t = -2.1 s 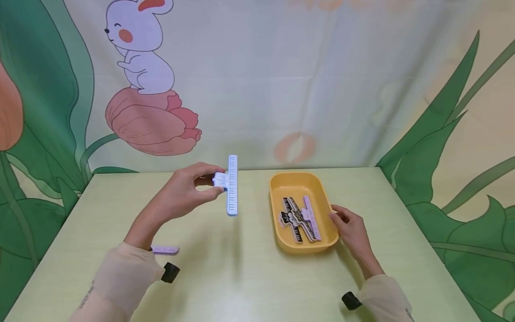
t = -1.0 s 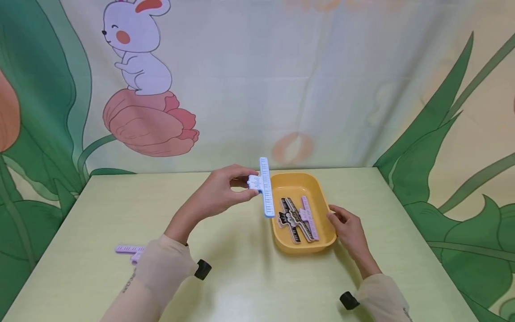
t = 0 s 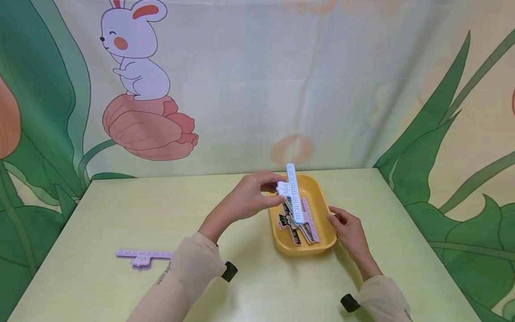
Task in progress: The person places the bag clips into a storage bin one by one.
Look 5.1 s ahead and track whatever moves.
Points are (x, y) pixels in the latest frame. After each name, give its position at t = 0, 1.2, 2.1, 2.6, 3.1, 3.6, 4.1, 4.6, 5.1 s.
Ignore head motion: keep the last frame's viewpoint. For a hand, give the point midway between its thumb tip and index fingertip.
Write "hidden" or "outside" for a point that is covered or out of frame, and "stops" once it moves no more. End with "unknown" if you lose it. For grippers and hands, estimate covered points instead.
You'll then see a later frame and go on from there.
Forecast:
blue bag clip: (293, 192) (305, 195) (323, 198) (320, 201) (316, 207) (315, 212) (314, 216) (309, 221) (313, 221)
left hand: (278, 189) (290, 193) (307, 193) (304, 195) (301, 201) (302, 208) (301, 208) (300, 210) (299, 206)

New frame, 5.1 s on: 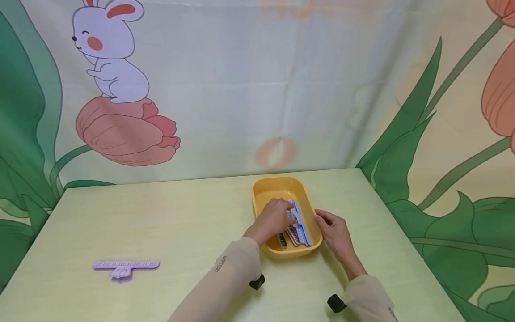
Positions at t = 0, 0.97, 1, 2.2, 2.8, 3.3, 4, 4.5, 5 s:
left hand: (286, 207) (291, 189) (292, 188) (299, 154) (285, 152) (265, 151) (231, 148) (204, 149) (180, 153)

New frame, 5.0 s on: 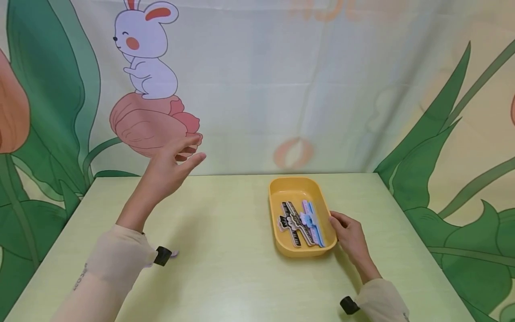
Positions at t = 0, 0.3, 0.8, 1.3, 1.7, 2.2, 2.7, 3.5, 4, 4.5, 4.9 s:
purple bag clip: (173, 254) (173, 254) (173, 254) (173, 254) (173, 254) (173, 254) (173, 254) (173, 254) (173, 254) (173, 254) (149, 249)
left hand: (204, 148) (189, 150) (168, 157) (145, 165) (130, 175) (129, 193) (139, 213) (143, 235) (145, 242) (148, 247) (145, 249)

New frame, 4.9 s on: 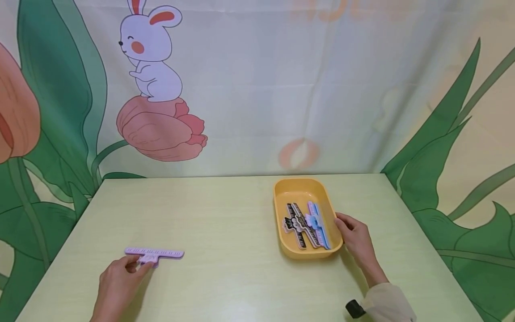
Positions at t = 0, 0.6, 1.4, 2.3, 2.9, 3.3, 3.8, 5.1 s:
purple bag clip: (153, 253) (153, 253) (152, 254) (146, 253) (145, 242) (142, 234) (138, 220) (136, 196)
left hand: (152, 249) (155, 247) (156, 247) (148, 245) (145, 237) (142, 229) (139, 216) (138, 193)

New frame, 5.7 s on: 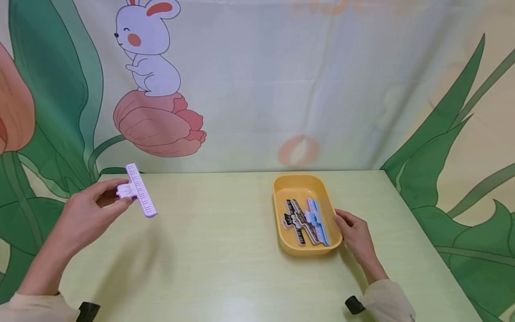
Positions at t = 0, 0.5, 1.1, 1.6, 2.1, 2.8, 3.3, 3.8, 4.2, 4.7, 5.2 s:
purple bag clip: (138, 191) (149, 191) (175, 195) (199, 196) (219, 197) (254, 203) (274, 207) (292, 209) (301, 208) (311, 206) (318, 207)
left hand: (140, 187) (150, 187) (173, 189) (194, 190) (212, 191) (244, 196) (263, 200) (278, 201) (288, 202) (298, 203) (304, 203)

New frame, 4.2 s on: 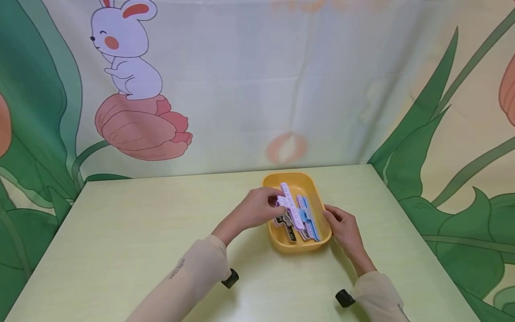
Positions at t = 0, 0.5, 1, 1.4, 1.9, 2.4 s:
purple bag clip: (291, 205) (300, 203) (307, 203) (309, 205) (310, 209) (310, 214)
left hand: (277, 200) (287, 200) (294, 200) (297, 200) stops

